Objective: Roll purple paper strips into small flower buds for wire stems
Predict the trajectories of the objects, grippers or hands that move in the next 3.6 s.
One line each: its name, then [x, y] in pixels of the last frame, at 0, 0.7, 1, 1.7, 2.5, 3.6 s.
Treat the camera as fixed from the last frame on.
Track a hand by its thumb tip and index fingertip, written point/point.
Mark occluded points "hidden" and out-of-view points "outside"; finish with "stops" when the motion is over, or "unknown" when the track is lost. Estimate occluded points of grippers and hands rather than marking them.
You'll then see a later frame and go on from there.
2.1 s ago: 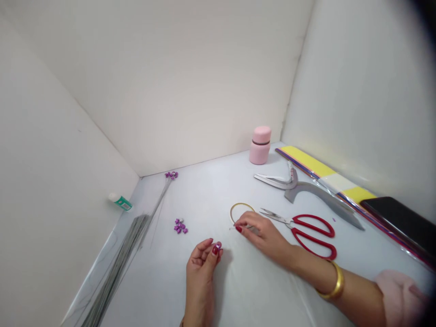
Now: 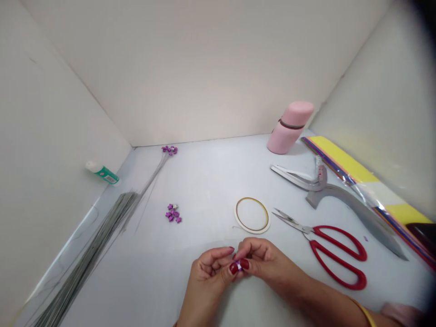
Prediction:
small purple paper bud: [239, 265] [230, 253] [233, 262] [261, 277] stops
left hand: [239, 265]/[233, 252] [228, 257]/[223, 241] [232, 267]/[227, 248] [262, 277]/[258, 264] [263, 282]/[258, 267] [261, 277]/[253, 261]
right hand: [241, 265]/[240, 263] outside/[240, 306] outside [264, 277]/[258, 274] [263, 275]/[259, 278] [262, 278]/[256, 275]

